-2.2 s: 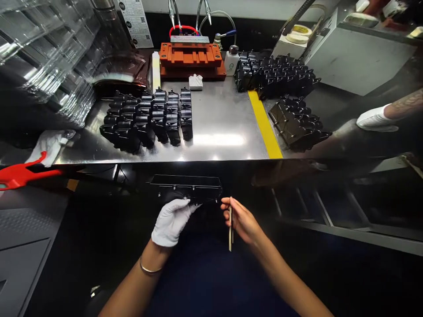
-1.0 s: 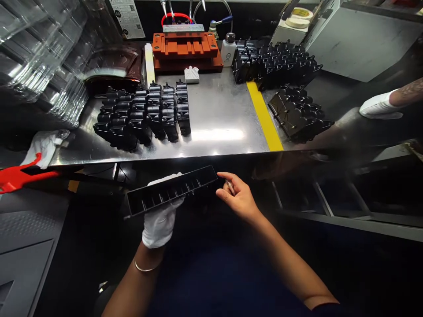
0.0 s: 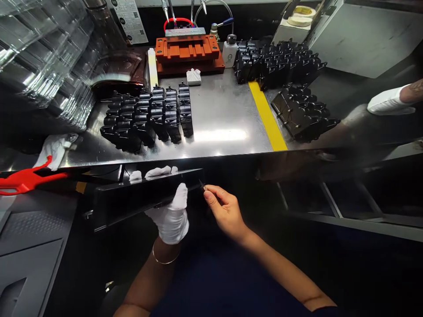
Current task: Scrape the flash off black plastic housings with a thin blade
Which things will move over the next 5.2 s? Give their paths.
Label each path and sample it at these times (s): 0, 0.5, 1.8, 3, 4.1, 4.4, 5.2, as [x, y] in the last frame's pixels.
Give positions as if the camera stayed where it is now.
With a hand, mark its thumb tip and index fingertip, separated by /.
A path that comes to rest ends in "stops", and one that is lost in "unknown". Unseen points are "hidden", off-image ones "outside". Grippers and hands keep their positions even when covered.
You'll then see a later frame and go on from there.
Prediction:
black plastic housing: [145, 195] [139, 182] [200, 205] [201, 225] [208, 192] [208, 197] [214, 202]
thin blade knife: [203, 187] [211, 197] [220, 191] [226, 172] [239, 178] [242, 184] [250, 195]
left hand: [182, 182]/[142, 168] [162, 182]/[146, 172] [205, 201]/[202, 190] [201, 214]/[212, 207] [215, 205]/[200, 185] [213, 212]/[196, 186] [218, 219]/[204, 190]
right hand: [205, 191]/[199, 189] [210, 200]/[203, 196] [218, 192]/[213, 190] [227, 171]/[221, 175] [232, 183]/[231, 181] [226, 200]/[234, 191] [227, 212]/[250, 202]

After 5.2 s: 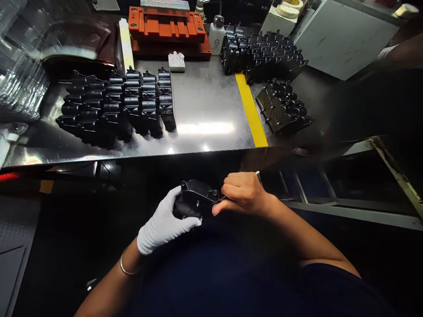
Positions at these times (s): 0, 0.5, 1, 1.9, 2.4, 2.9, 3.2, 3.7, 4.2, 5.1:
black plastic housing: [197, 199] [190, 199] [195, 209] [190, 216] [190, 216] [192, 218] [190, 216] [189, 197] [173, 192] [178, 204]
thin blade knife: [231, 193] [233, 189] [236, 185] [226, 198] [216, 200] [221, 211] [222, 204] [220, 188] [206, 186] [215, 182]
left hand: [200, 217]/[187, 188] [190, 207]/[183, 191] [183, 214]/[188, 203] [188, 214]/[189, 206] [190, 212]/[193, 206] [191, 216]/[194, 204] [190, 213]/[192, 201] [168, 191]/[153, 176] [173, 189]/[179, 184] [180, 204]/[184, 193]
right hand: [209, 211]/[231, 199] [210, 205]/[229, 198] [215, 191]/[229, 196] [205, 229]/[221, 205] [206, 223]/[219, 203] [211, 230]/[227, 211] [213, 226]/[229, 211] [207, 190]/[209, 190] [203, 191]/[193, 189] [215, 185]/[214, 187]

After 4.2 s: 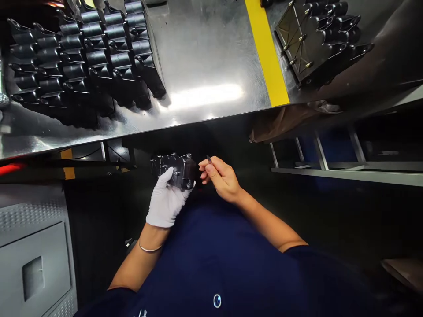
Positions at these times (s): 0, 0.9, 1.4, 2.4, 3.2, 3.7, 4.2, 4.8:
black plastic housing: [174, 171] [180, 182] [177, 176] [179, 182] [181, 179] [189, 181] [192, 188] [167, 174]
thin blade knife: [210, 161] [220, 155] [206, 173] [222, 191] [218, 181] [228, 178] [243, 160] [225, 165]
left hand: [173, 168]/[179, 162] [183, 182]/[185, 170] [178, 179]/[182, 166] [187, 197]/[191, 178] [189, 185]/[193, 177] [191, 187]/[196, 182] [185, 187]/[192, 193] [184, 182]/[182, 175]
right hand: [205, 167]/[195, 166] [219, 158]/[218, 161] [205, 175]/[204, 174] [208, 220]/[225, 200] [207, 198]/[224, 188] [218, 188]/[226, 185] [223, 179]/[219, 155] [205, 165]/[207, 170]

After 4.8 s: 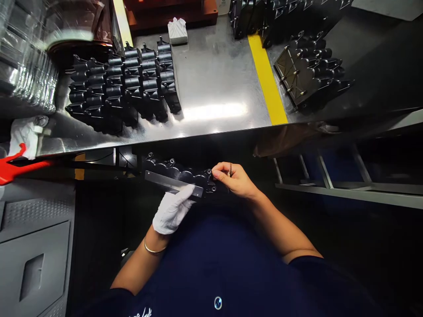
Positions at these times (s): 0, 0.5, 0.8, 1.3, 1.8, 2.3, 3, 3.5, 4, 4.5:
black plastic housing: [178, 178] [185, 182] [193, 187] [188, 186] [195, 189] [199, 193] [180, 178] [192, 182] [186, 181] [185, 181]
thin blade knife: [230, 173] [250, 163] [221, 189] [221, 184] [218, 173] [232, 178] [216, 167] [221, 165] [214, 177] [217, 178]
left hand: [193, 186]/[191, 180] [190, 187]/[189, 177] [197, 203]/[202, 191] [194, 192]/[197, 185] [190, 186]/[191, 178] [193, 191]/[199, 183] [181, 181]/[180, 166] [188, 184]/[183, 176] [185, 183]/[189, 167] [185, 185]/[189, 171]
right hand: [213, 172]/[213, 177] [236, 159]/[241, 161] [220, 216]/[221, 198] [209, 202]/[223, 191] [219, 173]/[219, 179] [219, 187]/[227, 193] [219, 164]/[208, 174] [220, 167]/[213, 174] [214, 179]/[211, 183] [215, 180]/[212, 183]

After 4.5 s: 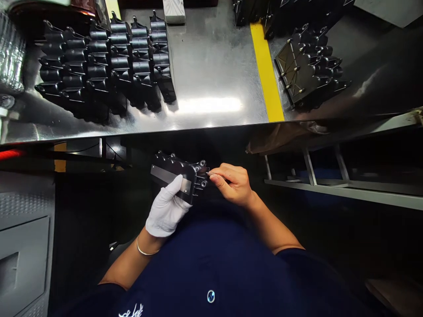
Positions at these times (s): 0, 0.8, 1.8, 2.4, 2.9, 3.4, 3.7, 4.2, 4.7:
black plastic housing: [178, 176] [176, 176] [175, 175] [158, 174] [150, 178] [156, 174] [159, 175] [179, 179] [180, 179]
thin blade knife: [213, 174] [213, 172] [208, 167] [207, 180] [206, 180] [209, 169] [228, 178] [237, 187] [237, 180]
left hand: [179, 181]/[183, 166] [188, 178]/[186, 177] [182, 178]/[183, 173] [182, 180]/[173, 172] [183, 187]/[175, 172] [185, 178]/[180, 172] [186, 180]/[180, 171] [191, 182]/[196, 181] [191, 183]/[196, 178]
right hand: [210, 177]/[207, 179] [211, 173]/[206, 174] [204, 169]/[199, 172] [207, 180]/[202, 186] [205, 178]/[205, 188] [211, 172]/[205, 170] [206, 174]/[208, 180] [216, 203]/[222, 201] [209, 195]/[221, 194]

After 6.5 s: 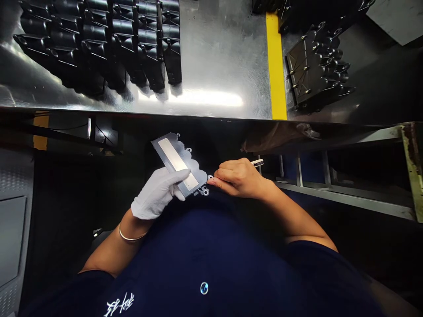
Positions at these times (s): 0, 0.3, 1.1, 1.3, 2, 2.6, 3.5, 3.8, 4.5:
black plastic housing: [180, 166] [182, 167] [186, 171] [188, 171] [187, 169] [193, 169] [193, 199] [191, 190] [190, 191]
thin blade knife: [238, 170] [237, 172] [239, 163] [240, 164] [239, 164] [223, 175] [215, 169] [208, 176] [209, 180]
left hand: [191, 168]/[195, 164] [192, 170]/[196, 167] [190, 170]/[194, 174] [192, 171]/[196, 174] [191, 169]/[196, 170] [184, 164]/[187, 168] [197, 182]/[187, 194] [187, 170]/[182, 182] [190, 169]/[184, 181]
right hand: [209, 182]/[221, 183] [212, 185]/[220, 186] [203, 200]/[223, 180] [205, 200]/[226, 183] [205, 196]/[226, 182] [201, 182]/[201, 158] [206, 170]/[203, 169] [210, 175]/[208, 185] [211, 178]/[210, 187]

